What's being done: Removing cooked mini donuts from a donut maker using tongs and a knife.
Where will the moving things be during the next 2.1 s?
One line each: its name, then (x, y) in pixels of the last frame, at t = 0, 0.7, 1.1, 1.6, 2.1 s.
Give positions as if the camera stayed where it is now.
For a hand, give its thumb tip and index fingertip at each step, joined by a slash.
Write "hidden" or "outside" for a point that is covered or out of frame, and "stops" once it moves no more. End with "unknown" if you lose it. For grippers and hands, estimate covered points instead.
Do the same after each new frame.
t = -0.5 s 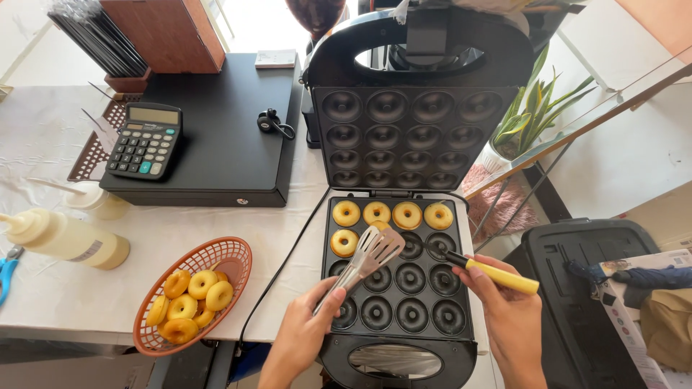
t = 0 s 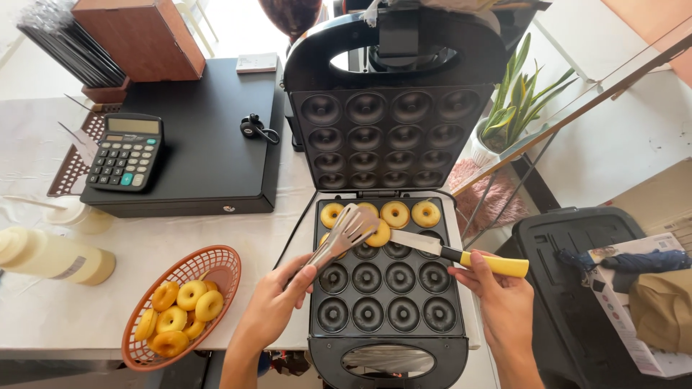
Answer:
metal slotted tongs: (336, 241) (351, 255) (358, 259) (317, 251) (307, 288)
yellow-handled knife: (456, 255) (461, 258) (459, 258) (470, 262) (463, 278)
golden mini donut: (376, 232) (379, 234) (382, 234) (392, 235) (372, 268)
left hand: (313, 266)/(318, 259) (329, 280)/(327, 270) (335, 282)/(334, 273) (294, 285)/(316, 273) (269, 322)/(311, 309)
right hand: (479, 255)/(471, 253) (487, 257)/(477, 261) (484, 258)/(475, 259) (498, 261)/(484, 265) (496, 271)/(482, 273)

